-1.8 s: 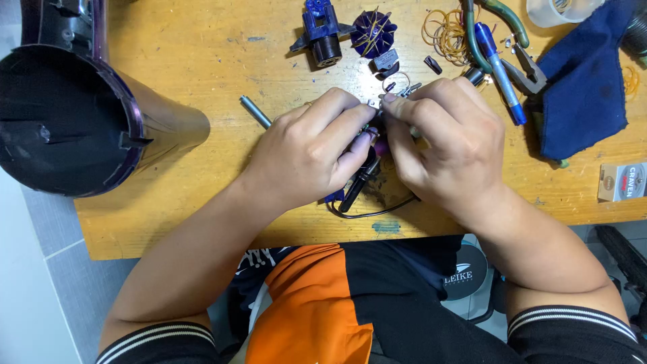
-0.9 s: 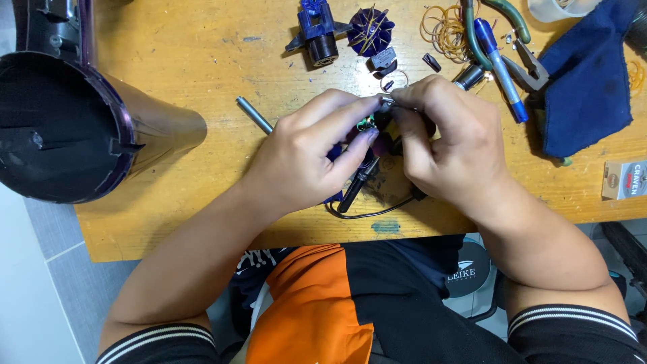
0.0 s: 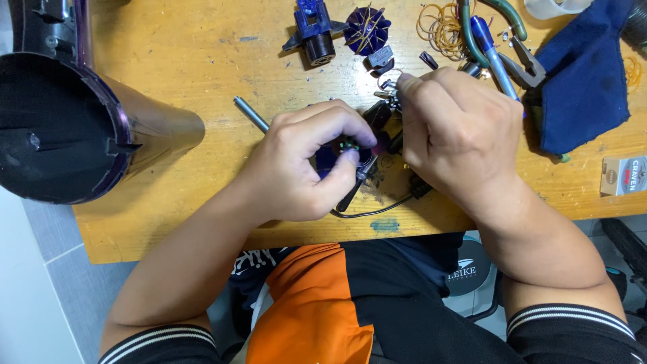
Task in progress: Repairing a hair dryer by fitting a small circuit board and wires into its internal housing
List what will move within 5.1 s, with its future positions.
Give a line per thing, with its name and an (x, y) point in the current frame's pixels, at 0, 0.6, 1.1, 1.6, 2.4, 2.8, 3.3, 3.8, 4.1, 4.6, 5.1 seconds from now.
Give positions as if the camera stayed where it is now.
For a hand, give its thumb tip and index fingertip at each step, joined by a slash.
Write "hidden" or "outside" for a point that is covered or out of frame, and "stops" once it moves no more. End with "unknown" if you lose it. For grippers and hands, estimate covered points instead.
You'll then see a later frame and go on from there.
small flat metal tool: (382, 148) (380, 185) (425, 149) (440, 129) (402, 112) (385, 83) (377, 162) (387, 128) (394, 107) (386, 101) (382, 106)
small circuit board with wires: (349, 146) (340, 138) (362, 133) (382, 130) (372, 129) (384, 117) (380, 122) (382, 120) (382, 119) (380, 116) hidden
gray and purple rocker switch: (377, 113) (377, 113) (376, 113) (378, 109) (342, 70) stops
left hand: (350, 153)/(370, 146) (347, 139)/(364, 140) (353, 114)/(371, 105) (367, 138)/(375, 99) (364, 141)/(379, 119) (365, 130)/(378, 119) (362, 126)/(369, 125) (347, 127)/(367, 130) (355, 128)/(373, 132) (342, 128)/(372, 128) (346, 131)/(374, 125)
right hand: (411, 83)/(407, 88) (392, 186)/(378, 179) (427, 156)/(423, 142) (440, 137)/(441, 119) (405, 119)/(412, 106) (395, 78)/(401, 86) (386, 167)/(396, 157) (424, 123)/(419, 133) (401, 112)/(415, 106) (394, 107)/(405, 98) (395, 112)/(404, 107)

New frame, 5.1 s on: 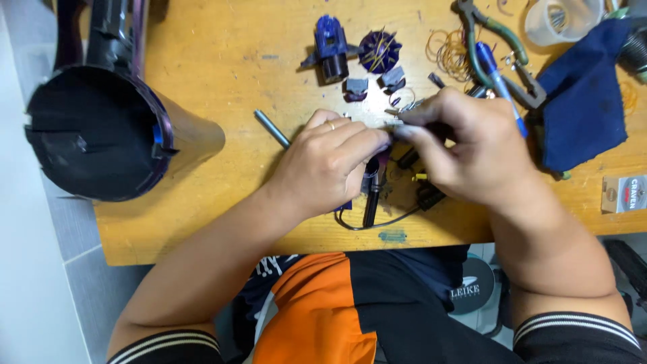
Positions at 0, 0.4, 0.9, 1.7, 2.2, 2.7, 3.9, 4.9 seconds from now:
small flat metal tool: (393, 123) (385, 157) (394, 133) (389, 144) (386, 157) (391, 116) (385, 155) (384, 154)
left hand: (359, 145)/(385, 141) (354, 145)/(380, 143) (356, 142)/(379, 143) (356, 145)/(378, 143) (358, 142)/(386, 141) (360, 141)/(385, 140) (369, 132)/(381, 132) (364, 144)/(380, 141)
right hand: (405, 129)/(414, 124) (395, 164)/(402, 162) (410, 139)/(415, 132) (398, 147)/(408, 146) (401, 159)/(403, 154) (413, 130)/(420, 120) (406, 155)/(413, 152) (400, 157)/(405, 157)

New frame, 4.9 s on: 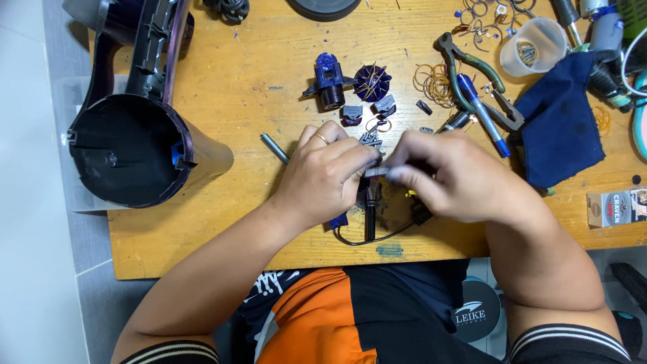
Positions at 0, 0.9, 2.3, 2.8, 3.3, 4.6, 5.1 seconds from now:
small flat metal tool: (377, 172) (380, 157) (375, 172) (386, 138) hidden hidden (374, 181)
left hand: (359, 164)/(374, 160) (370, 156)/(371, 164) (363, 157)/(373, 162) (373, 159)/(375, 164) (367, 153)/(373, 159) stops
right hand: (392, 175)/(397, 174) (396, 164)/(398, 159) (389, 174)/(388, 172) (402, 144)/(403, 136) (398, 160)/(401, 153) (403, 145)/(405, 137) (392, 180)/(388, 180)

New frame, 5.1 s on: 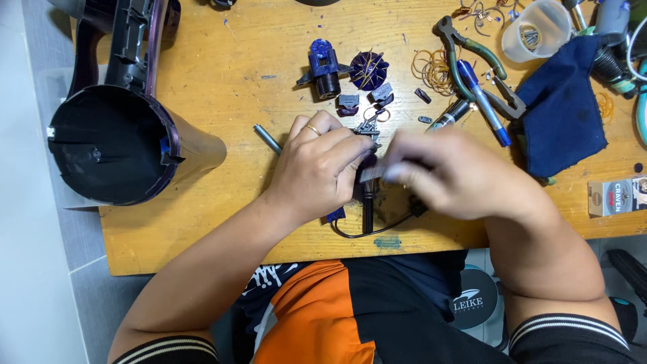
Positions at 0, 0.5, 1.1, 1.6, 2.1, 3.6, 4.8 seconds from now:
small flat metal tool: (372, 174) (372, 153) (375, 157) (377, 161) (372, 160) hidden (385, 140)
left hand: (365, 145)/(370, 150) (365, 145)/(371, 149) (359, 150)/(371, 148) (353, 153)/(370, 149) (353, 148)/(371, 144) stops
right hand: (390, 172)/(386, 172) (395, 156)/(390, 151) (404, 143)/(391, 132) (396, 161)/(392, 163) (392, 160)/(404, 159) (417, 151)/(384, 135) (404, 132)/(401, 136)

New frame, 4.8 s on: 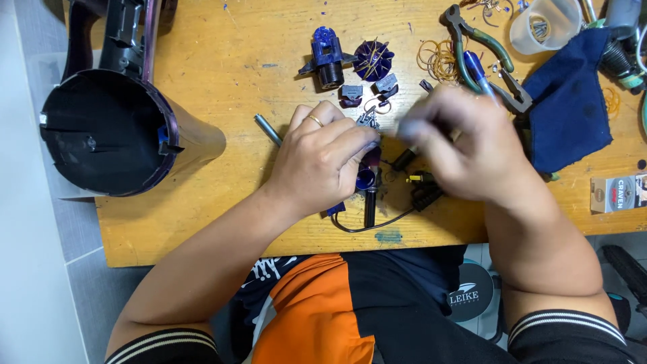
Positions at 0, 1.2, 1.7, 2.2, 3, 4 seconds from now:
small flat metal tool: (389, 131) (375, 125) (384, 136) (387, 116) (389, 110) (381, 177)
right hand: (409, 123)/(406, 127) (394, 132)/(402, 128) (406, 141)/(400, 137) (403, 121)/(409, 118) (405, 115)/(407, 111) (401, 177)/(409, 176)

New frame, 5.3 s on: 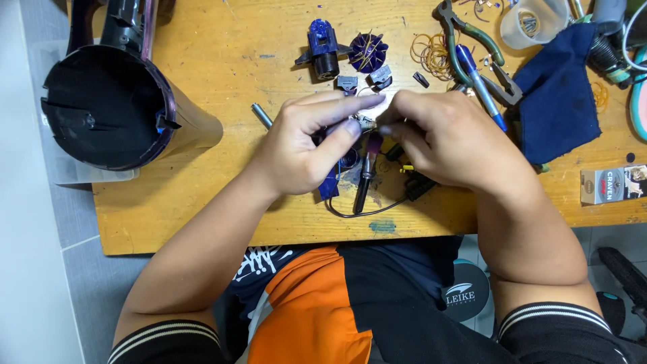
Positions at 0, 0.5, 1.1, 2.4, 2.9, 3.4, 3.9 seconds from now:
small flat metal tool: (370, 124) (387, 90) (381, 88) (376, 104) (377, 111) (378, 101) (387, 90)
left hand: (356, 125)/(380, 97) (357, 123)/(378, 92) (360, 128)/(380, 101) (359, 128)/(373, 119) (361, 128)/(379, 100) (360, 125)/(380, 94) (347, 108)/(367, 78)
right hand: (396, 131)/(394, 123) (402, 98)/(405, 91) (395, 94)/(390, 83) (394, 113)/(388, 97) (387, 120)/(393, 102) (393, 101)/(393, 100) (402, 98)/(409, 96)

